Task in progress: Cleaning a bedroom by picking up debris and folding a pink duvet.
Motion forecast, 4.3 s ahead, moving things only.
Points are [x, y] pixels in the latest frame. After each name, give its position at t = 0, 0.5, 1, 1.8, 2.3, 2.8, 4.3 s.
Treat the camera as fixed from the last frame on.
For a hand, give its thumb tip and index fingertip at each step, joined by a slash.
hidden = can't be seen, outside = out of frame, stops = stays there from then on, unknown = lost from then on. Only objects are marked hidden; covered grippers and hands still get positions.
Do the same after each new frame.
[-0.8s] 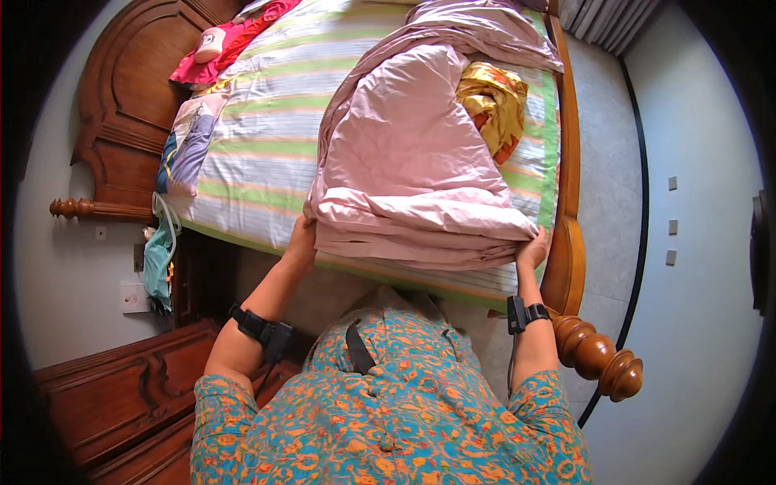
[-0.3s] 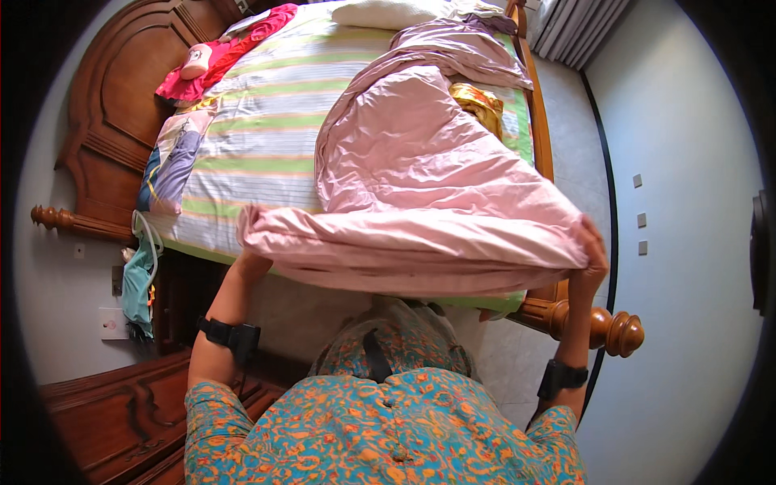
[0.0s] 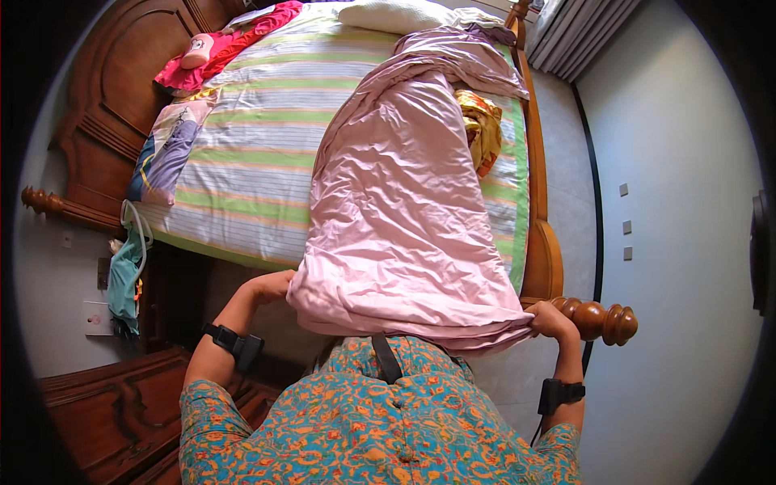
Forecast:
pink duvet: [406, 200] [395, 149] [394, 151] [403, 162] [400, 192] [379, 202] [401, 146]
left hand: [308, 297]/[318, 290] [276, 196]/[294, 203] [322, 249]/[301, 243] [319, 254]/[316, 247] [294, 305]/[292, 304] [265, 278]/[270, 272] [356, 227]/[359, 240]
right hand: [530, 324]/[524, 324] [518, 187]/[514, 173] [472, 236]/[486, 220] [465, 269]/[464, 269] [450, 327]/[449, 328] [433, 322]/[432, 332] [439, 213]/[439, 213]

